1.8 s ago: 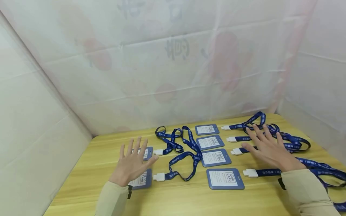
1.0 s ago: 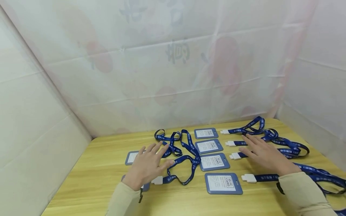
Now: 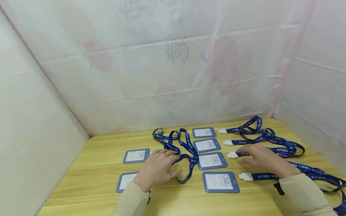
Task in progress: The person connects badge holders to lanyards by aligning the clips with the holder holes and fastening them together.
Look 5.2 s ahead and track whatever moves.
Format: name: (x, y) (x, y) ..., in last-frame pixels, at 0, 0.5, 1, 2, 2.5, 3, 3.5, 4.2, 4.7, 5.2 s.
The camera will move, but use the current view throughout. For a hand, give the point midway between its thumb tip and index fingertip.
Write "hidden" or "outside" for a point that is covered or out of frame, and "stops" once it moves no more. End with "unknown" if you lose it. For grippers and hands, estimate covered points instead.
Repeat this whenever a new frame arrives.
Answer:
left hand: (182, 166) (191, 170) (197, 173) (211, 183) (213, 184) (215, 185) (217, 188) stops
right hand: (242, 158) (246, 163) (248, 168) (249, 170) (249, 172) unknown

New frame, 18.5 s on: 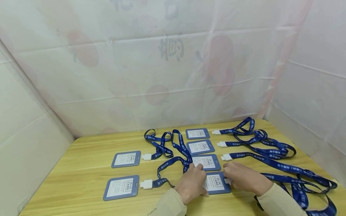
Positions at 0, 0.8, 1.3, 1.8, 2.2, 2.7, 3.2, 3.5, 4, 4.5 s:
left hand: (211, 193) (210, 191) (210, 192) (209, 192) (209, 192) (212, 187) (212, 180) (211, 178) (211, 175) (211, 172)
right hand: (230, 181) (231, 184) (232, 186) (233, 186) (232, 185) (231, 182) (229, 178) (228, 175) (227, 173) (227, 170)

